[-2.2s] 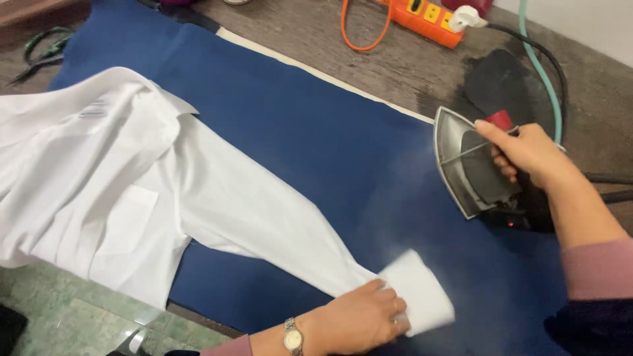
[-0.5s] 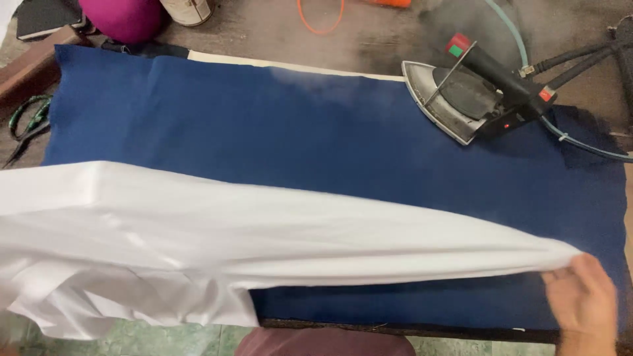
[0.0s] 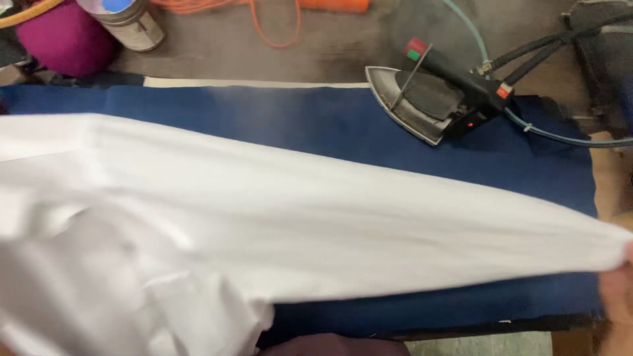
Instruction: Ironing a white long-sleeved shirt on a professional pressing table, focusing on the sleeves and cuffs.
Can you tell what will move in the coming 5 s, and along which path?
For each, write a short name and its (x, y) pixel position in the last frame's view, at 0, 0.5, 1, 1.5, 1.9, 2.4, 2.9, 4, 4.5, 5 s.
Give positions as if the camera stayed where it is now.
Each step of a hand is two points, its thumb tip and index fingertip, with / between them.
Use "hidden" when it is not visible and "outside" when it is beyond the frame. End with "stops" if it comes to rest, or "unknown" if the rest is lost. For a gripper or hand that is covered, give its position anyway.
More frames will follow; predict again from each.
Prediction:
white long-sleeved shirt: (198, 232) (244, 212) (243, 209) (257, 214) (254, 215) (246, 210) (250, 215) (233, 211) (242, 207) (245, 212)
steam iron with black handle: (433, 101) (433, 101) (433, 101) (433, 101) (433, 101) (433, 101) (433, 101) (433, 101) (428, 96) (415, 151)
left hand: (11, 151)/(18, 148) (213, 177)/(181, 150) (261, 277)/(270, 247) (222, 151)/(207, 134) (225, 150)/(219, 132) (277, 263)/(280, 219) (253, 182)/(242, 154) (310, 193)/(306, 157) (276, 175)/(271, 143) (219, 150)/(201, 134)
right hand: (617, 240)/(601, 228) (538, 225)/(540, 231) (530, 235)/(544, 232) (447, 207)/(467, 187) (446, 208)/(468, 189) (434, 213)/(453, 192) (403, 209)/(418, 182) (386, 210)/(394, 180) (430, 82)/(452, 59) (396, 140)/(419, 143)

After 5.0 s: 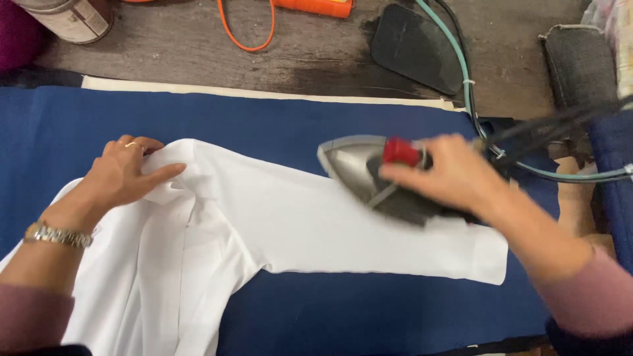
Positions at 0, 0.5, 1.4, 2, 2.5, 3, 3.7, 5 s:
steam iron with black handle: (401, 183) (421, 233) (274, 195) (327, 225) (317, 235) (434, 241) (309, 188) (441, 156)
left hand: (182, 168)/(161, 147) (188, 155)/(164, 161) (177, 157)/(168, 160) (178, 155)/(157, 154) (178, 150)/(159, 151) (175, 150)/(145, 163) (170, 149)/(151, 155) (113, 210)/(93, 208)
right hand: (383, 174)/(406, 177) (398, 235)/(422, 236) (239, 180)/(278, 193) (286, 211)/(331, 224) (288, 266)/(319, 240) (417, 265)/(442, 248) (294, 179)/(327, 182) (397, 206)/(398, 207)

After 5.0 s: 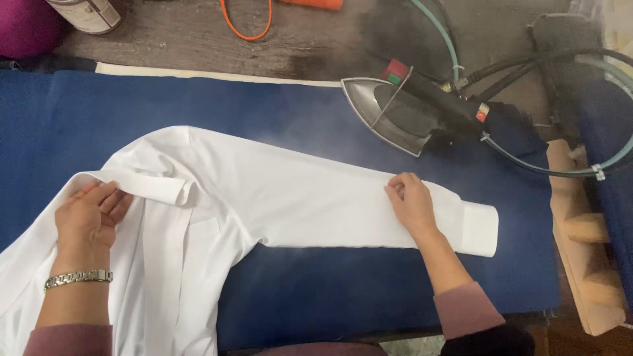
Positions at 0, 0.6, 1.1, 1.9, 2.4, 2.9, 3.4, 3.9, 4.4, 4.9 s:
white long-sleeved shirt: (208, 218) (211, 217) (215, 214) (215, 212) (54, 183) (110, 188) (163, 221) (161, 216) (152, 216) (150, 220)
steam iron with black handle: (408, 114) (408, 114) (408, 114) (408, 114) (408, 114) (408, 114) (408, 114) (408, 114) (397, 112) (380, 193)
left hand: (116, 186)/(97, 184) (116, 186)/(97, 182) (108, 184)/(97, 185) (74, 177)/(74, 178) unknown
right hand: (388, 187)/(389, 189) (446, 194)/(446, 187) (390, 187)/(392, 191) (444, 207)/(443, 196) (394, 165)/(396, 157) (498, 185)/(493, 183) (458, 236)/(447, 226) (398, 200)/(400, 176) (393, 91)/(409, 106) (383, 189)/(393, 185)

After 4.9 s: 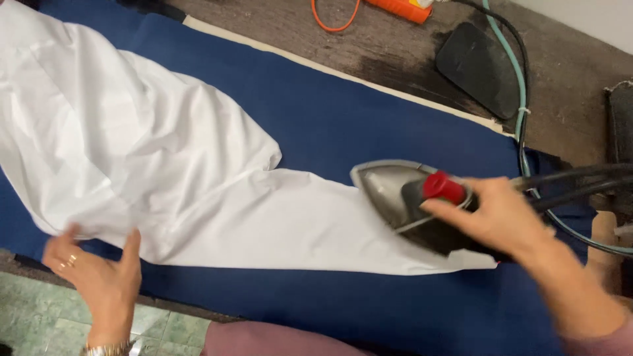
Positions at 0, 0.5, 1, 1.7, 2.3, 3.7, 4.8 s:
white long-sleeved shirt: (193, 173) (185, 165) (187, 158) (191, 162) (189, 174) (189, 184) (238, 174)
steam iron with black handle: (430, 210) (386, 241) (239, 230) (447, 211) (456, 122) (462, 129) (462, 129)
left hand: (135, 237)/(77, 230) (77, 215)/(39, 212) (106, 211)/(93, 210) (104, 213)/(93, 216) (50, 215)/(45, 221) outside/(23, 86) (154, 66)/(157, 65)
right hand: (426, 207)/(435, 207) (373, 242)/(403, 249) (188, 254)/(242, 239) (446, 198)/(463, 206) (461, 100)/(483, 120) (574, 241)/(569, 248) (560, 246)/(559, 251)

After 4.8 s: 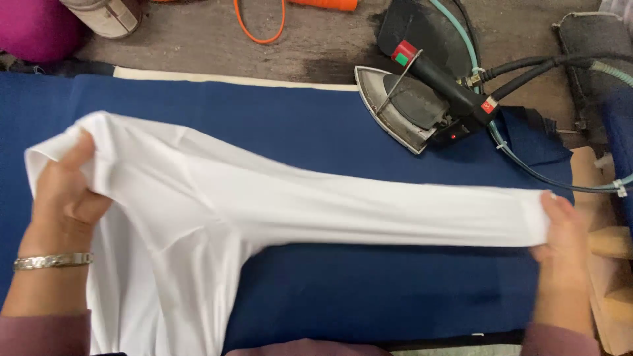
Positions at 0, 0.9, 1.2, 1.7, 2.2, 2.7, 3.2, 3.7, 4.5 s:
white long-sleeved shirt: (208, 213) (222, 221) (229, 220) (226, 217) (224, 222) (223, 221) (220, 232) (219, 234) (216, 237)
left hand: (91, 131)/(97, 127) (180, 193)/(172, 176) (181, 193)/(172, 177) (180, 193)/(173, 176) (157, 201)/(151, 180) (155, 203)/(155, 185) (155, 225)/(161, 207) (160, 221)/(164, 205) (146, 225)/(140, 204)
right hand: (544, 194)/(545, 199) (532, 226)/(542, 222) (327, 239)/(325, 212) (405, 213)/(417, 190) (438, 239)/(451, 218) (526, 229)/(524, 233) (506, 229)/(503, 221) (369, 235)/(369, 216) (362, 238)/(373, 206)

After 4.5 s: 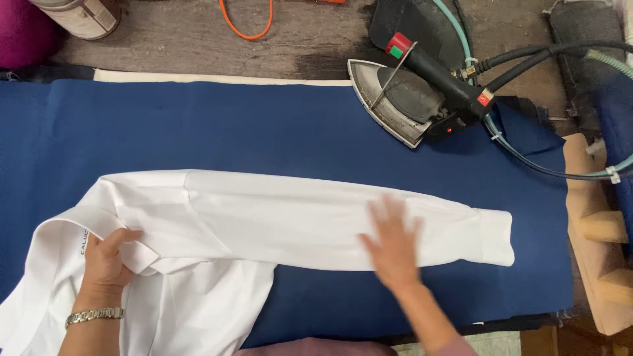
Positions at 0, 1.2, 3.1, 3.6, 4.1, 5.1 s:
white long-sleeved shirt: (213, 242) (205, 250) outside outside outside outside
steam iron with black handle: (413, 99) (413, 233) hidden hidden hidden hidden
left hand: (138, 234)/(130, 213) (125, 213)/(125, 203) outside unknown
right hand: (361, 235)/(371, 203) (396, 225)/(427, 244) unknown

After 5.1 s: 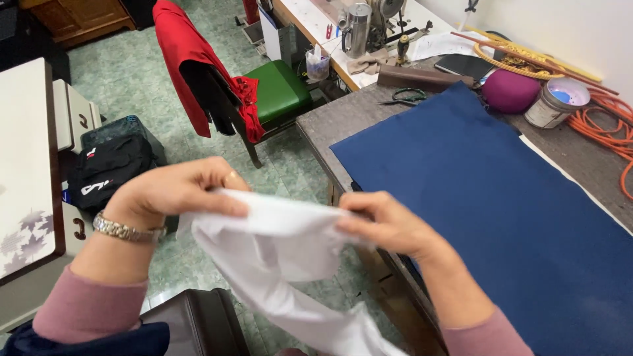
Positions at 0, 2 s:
white long-sleeved shirt: (277, 262) (412, 202)
right hand: (338, 224)/(340, 230) outside

